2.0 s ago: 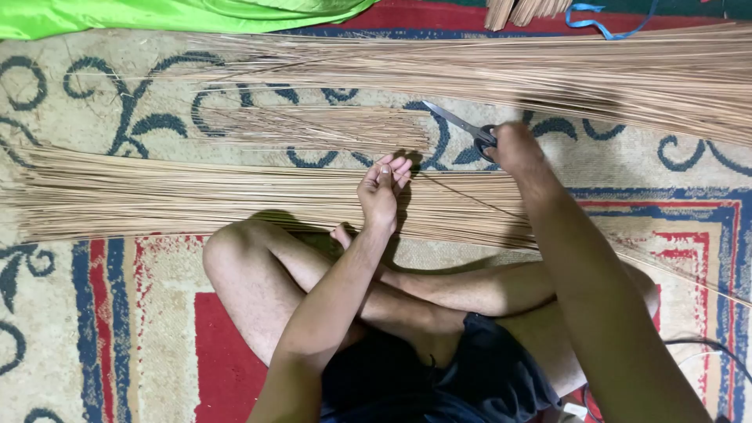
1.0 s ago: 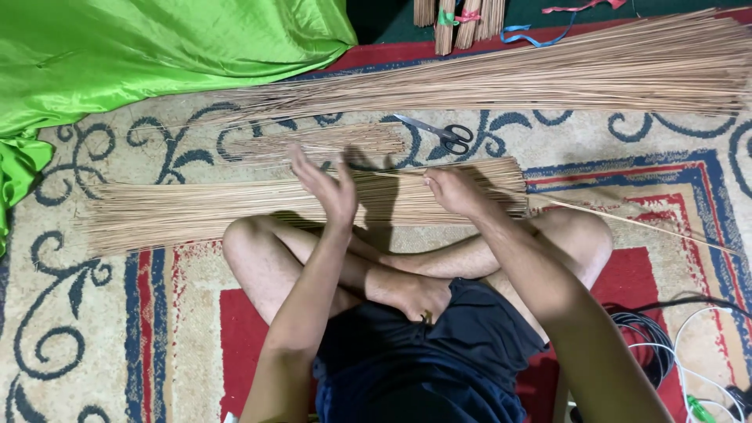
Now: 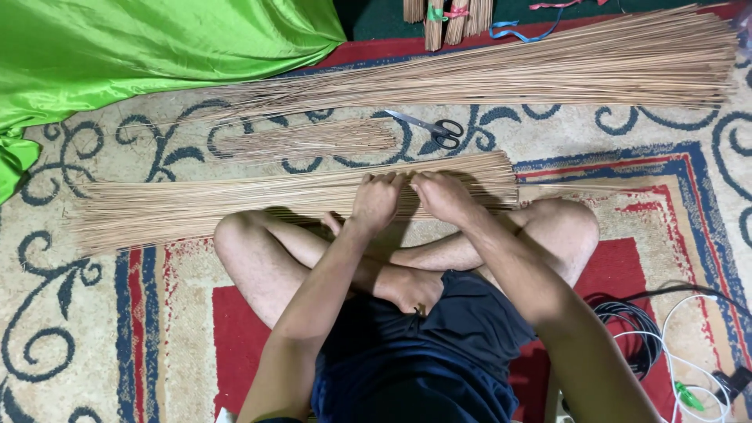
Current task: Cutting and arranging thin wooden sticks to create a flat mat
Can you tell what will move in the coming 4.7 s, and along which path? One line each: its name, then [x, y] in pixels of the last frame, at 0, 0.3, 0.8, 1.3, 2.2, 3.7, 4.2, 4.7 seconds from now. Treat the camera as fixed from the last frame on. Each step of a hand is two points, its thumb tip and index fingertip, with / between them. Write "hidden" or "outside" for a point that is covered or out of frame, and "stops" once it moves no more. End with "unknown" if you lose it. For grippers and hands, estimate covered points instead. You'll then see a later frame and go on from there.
thin wooden stick: [437, 179] [417, 178] [371, 184] [345, 184] hidden hidden hidden hidden
left hand: [396, 187]/[401, 183] [354, 186]/[355, 186] [398, 197]/[403, 186] [371, 193]/[375, 186] [383, 192]/[386, 192] [354, 99]/[353, 98] [349, 80]/[351, 80] [340, 73]/[347, 68]
right hand: [420, 191]/[416, 190] [453, 186]/[450, 187] [414, 194]/[416, 194] [440, 189]/[441, 189] [451, 187]/[455, 185] [399, 115]/[403, 109] [395, 110]/[397, 103] [396, 112]/[399, 103]

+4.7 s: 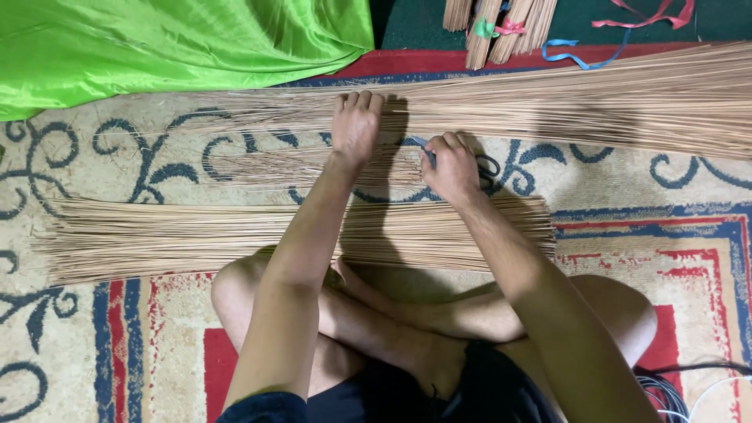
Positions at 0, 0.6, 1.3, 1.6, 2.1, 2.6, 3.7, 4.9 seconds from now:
thin wooden stick: hidden [413, 198] [446, 218] [413, 216] [384, 211] [354, 219] [321, 216] [314, 213]
left hand: [367, 111]/[375, 106] [361, 209]/[367, 209] [410, 223]/[409, 227] [394, 223]/[392, 224] [397, 222]/[397, 222] [447, 229]/[448, 226] [436, 214]/[436, 213] [430, 213]/[429, 213]
right hand: [425, 158]/[429, 149] [438, 200]/[439, 197] [451, 218]/[454, 217] [473, 221]/[473, 219] [480, 223]/[482, 222] [465, 229]/[467, 226] [533, 216]/[524, 214] [531, 214]/[530, 210]

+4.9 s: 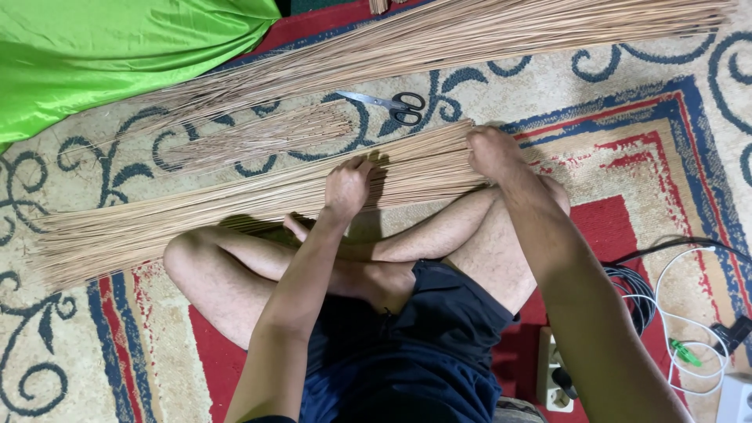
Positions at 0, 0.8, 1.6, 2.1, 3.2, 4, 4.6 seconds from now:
thin wooden stick: [256, 190] [243, 190] [246, 191] [241, 189] [318, 176] [381, 171] [426, 163]
left hand: [370, 171]/[369, 171] [347, 164]/[351, 163] [360, 163]/[365, 166] [357, 157]/[363, 158] [363, 172]/[365, 173] [360, 179]/[363, 181] [340, 181]/[340, 182]
right hand: [474, 153]/[474, 149] [474, 125]/[477, 117] [478, 128]/[490, 114] [471, 131]/[495, 110] [414, 172]/[409, 170] [413, 175]/[412, 173] [440, 166]/[443, 165]

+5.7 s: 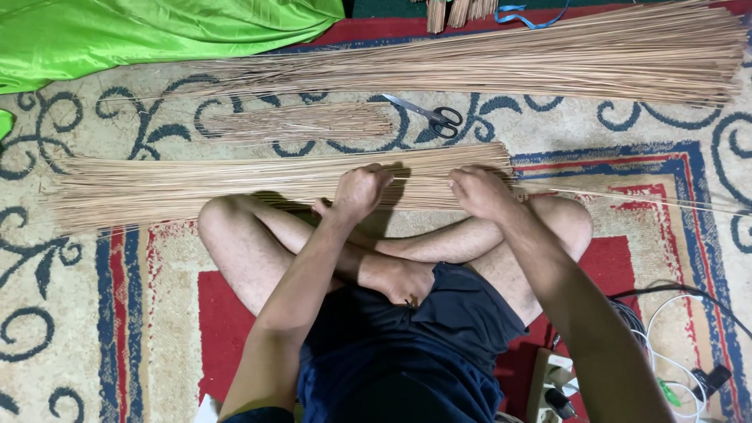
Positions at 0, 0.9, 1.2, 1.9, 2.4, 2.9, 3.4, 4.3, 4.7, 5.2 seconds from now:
black-handled scissors: [430, 114] [430, 114] [430, 114] [430, 114] [442, 122] [426, 113] [388, 124] [376, 123] [377, 122] [369, 123]
thin wooden stick: [517, 188] [529, 199] [531, 197] [537, 190] [515, 189] [530, 185] [516, 191] stops
left hand: [388, 183]/[387, 184] [381, 190]/[385, 192] [361, 171]/[361, 174] [365, 156]/[369, 144] [357, 152]/[364, 141] [369, 145]/[376, 135] [377, 148]/[384, 141] stops
right hand: [454, 187]/[452, 187] [405, 194]/[400, 196] [404, 181]/[401, 184] [389, 170]/[387, 178] [457, 138]/[460, 123] [435, 144]/[447, 129] [407, 136]/[421, 125] [391, 131]/[410, 114] [391, 125]/[402, 111] [385, 119]/[392, 109]

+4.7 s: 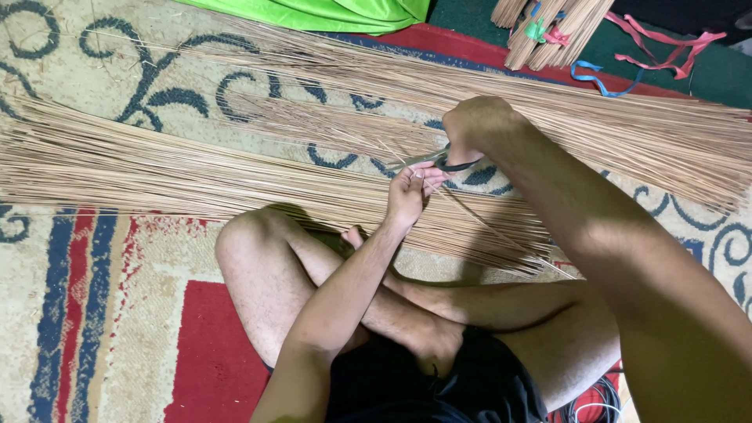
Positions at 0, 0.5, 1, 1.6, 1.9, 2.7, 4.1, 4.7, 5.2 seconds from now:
black-handled scissors: [439, 156] [432, 155] [426, 153] [442, 130] [476, 149] [467, 145] stops
thin wooden stick: [548, 264] [546, 261] [539, 256] [543, 253] [545, 254] [551, 254] [527, 228] [477, 209] [426, 202]
left hand: [417, 170]/[429, 161] [412, 170]/[424, 161] [406, 167]/[418, 160] [397, 166]/[408, 155] [393, 166]/[403, 155] [377, 155]/[386, 144] [378, 190]/[375, 183] [405, 193]/[400, 192] [429, 211]/[434, 204]
right hand: [460, 169]/[467, 152] [458, 161]/[460, 148] [449, 155]/[454, 148] [468, 156]/[468, 144] [491, 172]/[494, 160] [445, 200]/[438, 202] [482, 217]/[481, 220] [462, 212]/[458, 210] [445, 212]/[444, 213]

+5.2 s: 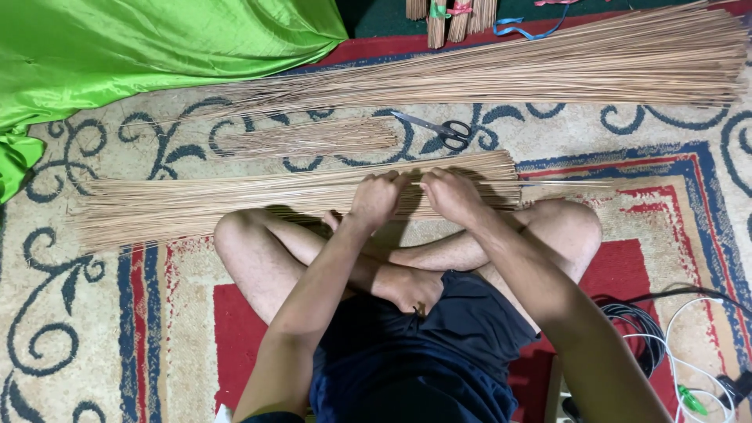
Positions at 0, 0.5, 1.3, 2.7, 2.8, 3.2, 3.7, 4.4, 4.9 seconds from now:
thin wooden stick: [402, 182] [363, 173] [323, 179] [318, 179] [318, 179] hidden hidden hidden hidden
left hand: [401, 188]/[407, 181] [349, 178]/[346, 179] [399, 179]/[403, 176] [417, 175]/[422, 174] [418, 175]/[422, 174] [426, 174]/[427, 174] [424, 178]/[427, 177] [396, 189]/[394, 180] [371, 211]/[375, 182]
right hand: [428, 188]/[430, 190] [467, 181]/[467, 181] [488, 180]/[485, 183] [527, 140]/[518, 139] [527, 141]/[521, 143] [524, 150]/[517, 154] [532, 144]/[528, 166] [527, 146]/[527, 167] [517, 153]/[514, 162]

